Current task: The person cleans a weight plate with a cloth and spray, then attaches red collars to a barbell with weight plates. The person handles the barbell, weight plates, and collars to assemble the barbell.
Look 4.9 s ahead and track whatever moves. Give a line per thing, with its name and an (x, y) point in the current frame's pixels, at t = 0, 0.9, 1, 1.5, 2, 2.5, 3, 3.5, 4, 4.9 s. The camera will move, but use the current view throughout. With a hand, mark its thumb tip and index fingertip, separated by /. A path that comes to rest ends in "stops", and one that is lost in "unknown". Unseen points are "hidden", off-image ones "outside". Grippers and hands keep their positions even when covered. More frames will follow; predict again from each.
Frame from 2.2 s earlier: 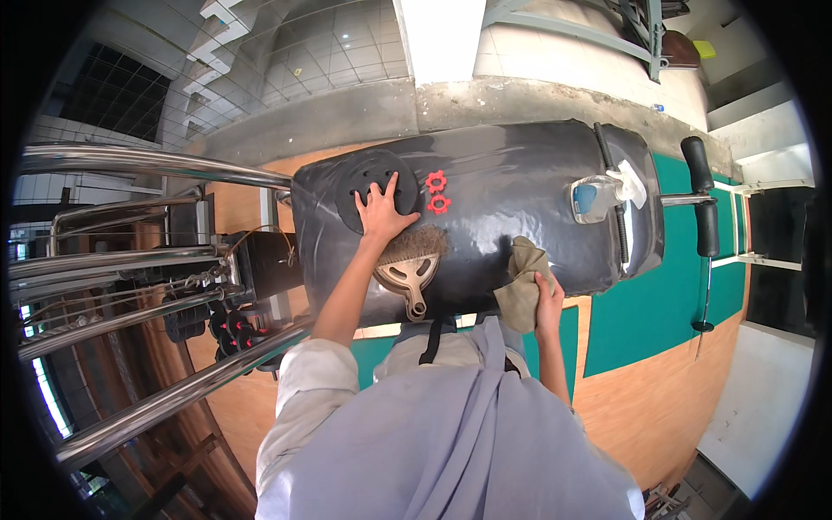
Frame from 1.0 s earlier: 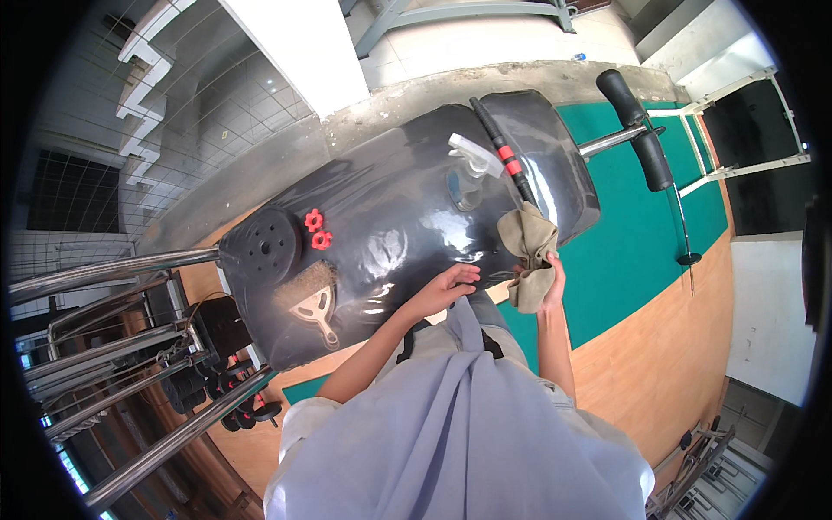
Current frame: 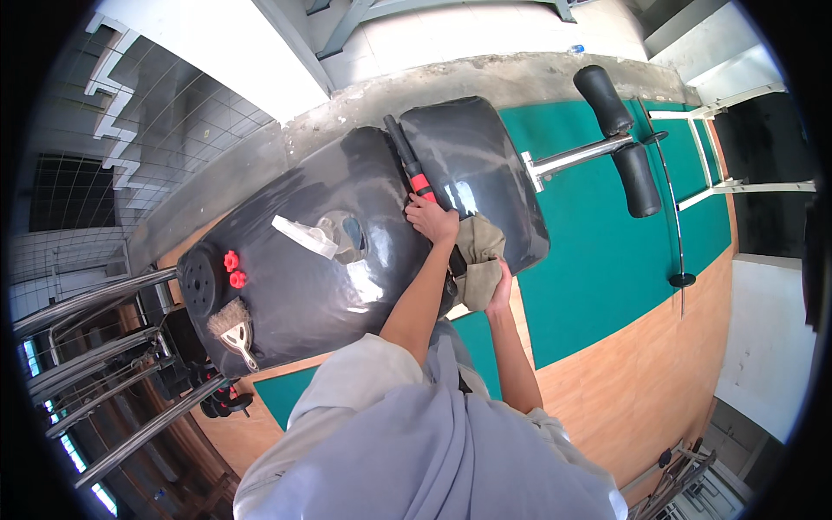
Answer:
olive cleaning cloth: (478, 260) (447, 228) (410, 233) (235, 249) (180, 293) (198, 318) (183, 256) (152, 230) (183, 309) (184, 297)
black dumbbell bar with red grip: (425, 194) (398, 293) (371, 312) (262, 360) (221, 359) (229, 341) (218, 353) (219, 321) (228, 325) (218, 330)
left hand: (451, 212)/(413, 197) (403, 305)/(398, 267) (380, 322)/(378, 282) (279, 376)/(269, 322) (225, 366)/(231, 319) (222, 323)/(233, 296) (201, 321)/(227, 309) (196, 297)/(221, 261) (197, 296)/(214, 262) (197, 321)/(210, 299)
right hand: (497, 258)/(485, 253) (467, 266)/(453, 245) (448, 259)/(412, 242) (286, 272)/(235, 271) (217, 305)/(182, 315) (232, 320)/(205, 337) (218, 261)/(169, 277) (198, 248)/(158, 258) (226, 332)/(198, 335) (220, 312)/(195, 314)

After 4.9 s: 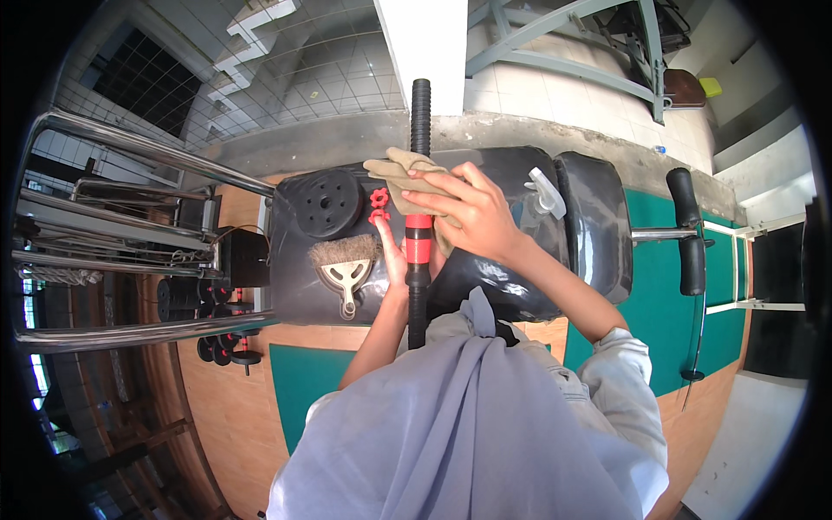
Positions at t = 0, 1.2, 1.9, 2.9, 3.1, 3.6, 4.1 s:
olive cleaning cloth: (408, 181) (386, 250) (380, 252) (406, 203) (430, 224) (479, 265) (581, 274)
black dumbbell bar with red grip: (419, 234) (406, 227) (366, 165) (375, 138) (343, 129) (409, 119) (427, 125)
left hand: (373, 220)/(424, 201) (347, 244)/(405, 212) (338, 160)/(371, 137) (338, 141)/(377, 120) (321, 132)/(342, 104) (392, 112)/(419, 107) (427, 120)/(422, 109)
right hand: (442, 216)/(417, 203) (419, 274)/(392, 279) (415, 263)/(392, 267) (443, 217)/(417, 207) (449, 249)/(431, 223) (461, 268)/(464, 223) (580, 267)/(583, 255)

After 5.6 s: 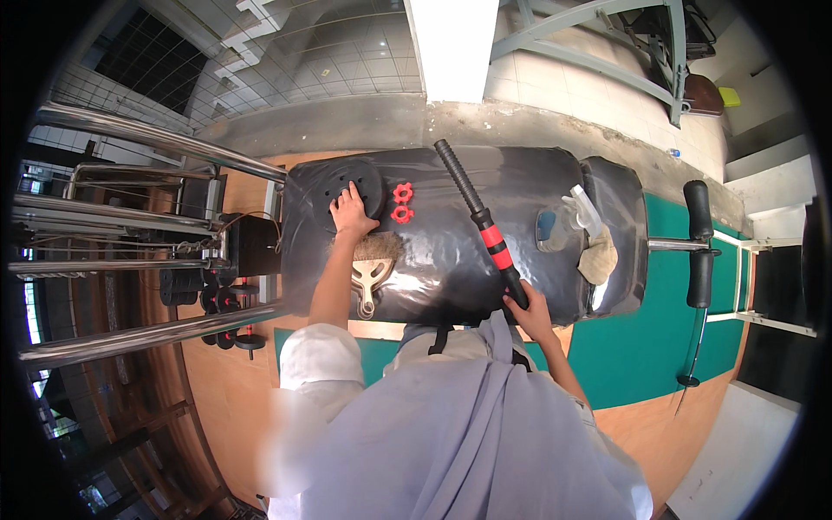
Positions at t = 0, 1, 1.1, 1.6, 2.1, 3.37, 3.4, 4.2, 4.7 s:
black dumbbell bar with red grip: (497, 247) (496, 270) (483, 259) (473, 263) (448, 259) (438, 296) (438, 296) (434, 282) (432, 283)
black weight plate: (348, 190) (483, 212) (482, 213) (457, 220) (443, 216) (450, 268) (451, 268) (448, 254) (447, 255)
red star-shaped collar: (402, 213) (402, 213) (402, 213) (402, 213) (402, 213) (476, 202) stops
left hand: (376, 226)/(352, 181) (462, 229)/(467, 204) (464, 235)/(471, 209) (469, 265)/(451, 256) (461, 255)/(454, 250) (449, 302)/(443, 288) (449, 302)/(442, 288) (445, 288)/(434, 269) (442, 289)/(431, 267)
right hand: (505, 298)/(510, 289) (511, 318)/(515, 306) (495, 305)/(499, 296) (477, 311)/(482, 305) (460, 230)/(455, 207) (476, 199)/(475, 188) (478, 203)/(478, 192) (483, 178)/(470, 186) (480, 188)/(469, 193)

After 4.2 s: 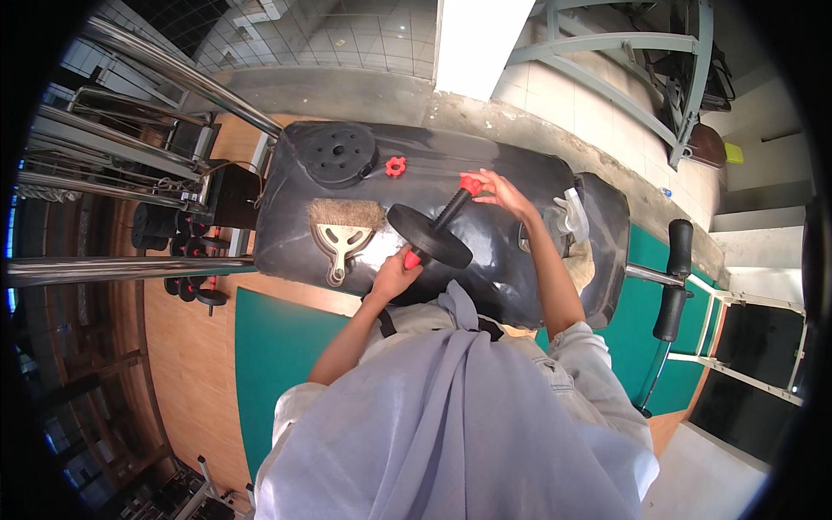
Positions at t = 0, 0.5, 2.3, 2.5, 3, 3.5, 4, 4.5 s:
red star-shaped collar: (471, 185) (468, 187) (463, 192) (460, 194) (452, 197) (445, 204) (437, 210) (433, 215)
right hand: (480, 167)/(464, 172) (474, 175)/(461, 180) (486, 164)/(474, 167) (478, 169)/(480, 172) (476, 172)/(472, 174) (468, 184)/(464, 181) (461, 191)/(462, 187) (449, 201)/(456, 199)

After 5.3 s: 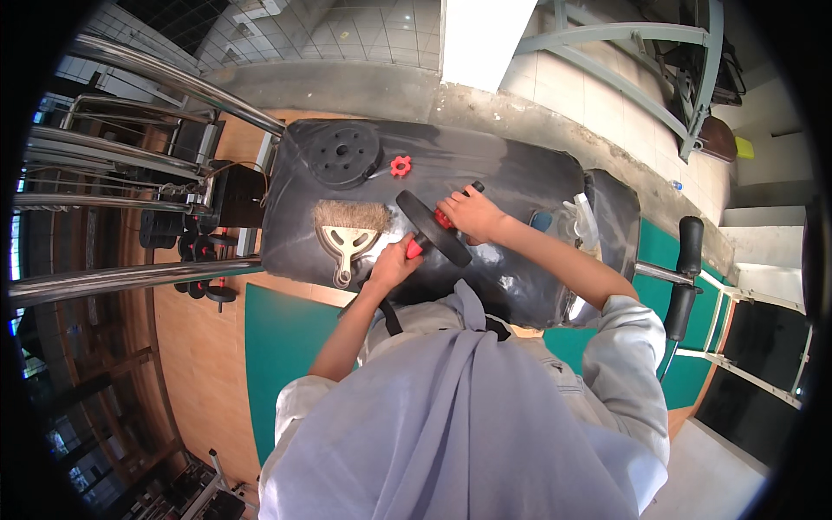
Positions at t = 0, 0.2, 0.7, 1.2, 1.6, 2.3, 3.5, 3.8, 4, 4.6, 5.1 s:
black dumbbell bar with red grip: (410, 251) (412, 251) (407, 259) (409, 273) (410, 265) (336, 242) (427, 258) (422, 267) stops
black weight plate: (433, 229) (435, 229) (437, 239) (430, 255) (423, 248) (278, 224) (383, 271) (384, 286) (382, 284) stops
black weight plate: (343, 151) (343, 151) (343, 151) (340, 152) (335, 151) (472, 134) (476, 234) (462, 248) (460, 244) (458, 251) (457, 252)
red star-shaped collar: (443, 217) (446, 217) (463, 232) (442, 247) (432, 236) (255, 218) (367, 276) hidden hidden hidden hidden
red star-shaped collar: (400, 166) (400, 166) (400, 166) (400, 166) (400, 166) (400, 166) (400, 166) (400, 166) (396, 168) (518, 199) (519, 225)
left hand: (420, 262)/(412, 236) (420, 263)/(413, 235) (415, 268)/(414, 242) (428, 276)/(428, 257) (421, 269)/(416, 260) (317, 213)/(318, 228) (409, 246)/(411, 259) (404, 258)/(408, 270) (404, 257)/(408, 269) (403, 259)/(406, 270) (398, 256)/(402, 266)
right hand: (456, 225)/(439, 206) (458, 228)/(446, 216) (465, 249)/(462, 242) (372, 186)/(346, 159) (350, 182)/(330, 148) (473, 134)/(483, 97) (468, 252)/(485, 227) (444, 206)/(461, 183) (401, 174)/(391, 157) (514, 203)/(515, 186) (526, 226)/(520, 213)

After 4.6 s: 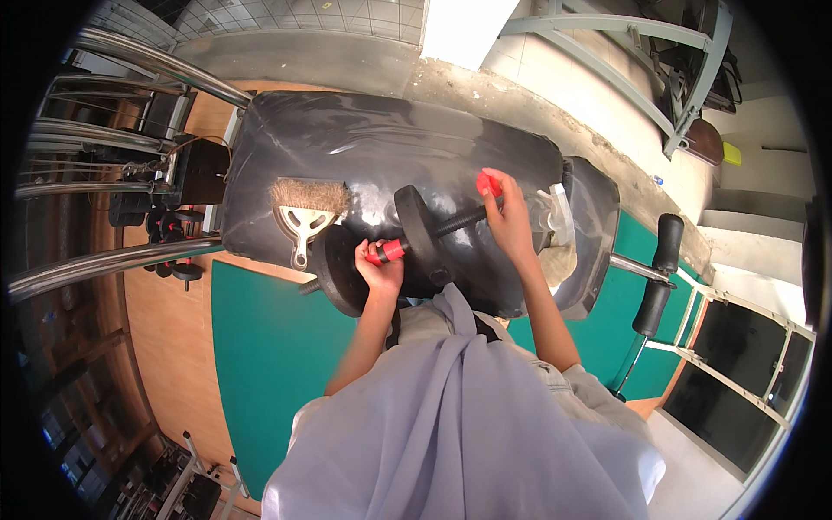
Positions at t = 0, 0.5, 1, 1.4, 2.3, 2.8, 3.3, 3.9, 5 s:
red star-shaped collar: (489, 183) (489, 210) (488, 205) (486, 206) (476, 208) (470, 210) (456, 216) (439, 221) (440, 217)
right hand: (485, 187)/(486, 169) (496, 212)/(491, 197) (500, 204)/(487, 190) (503, 206)/(499, 193) (499, 206)/(499, 196) (490, 210)/(496, 199) (485, 209)/(490, 200) (466, 226)/(482, 209) (437, 218)/(441, 212)

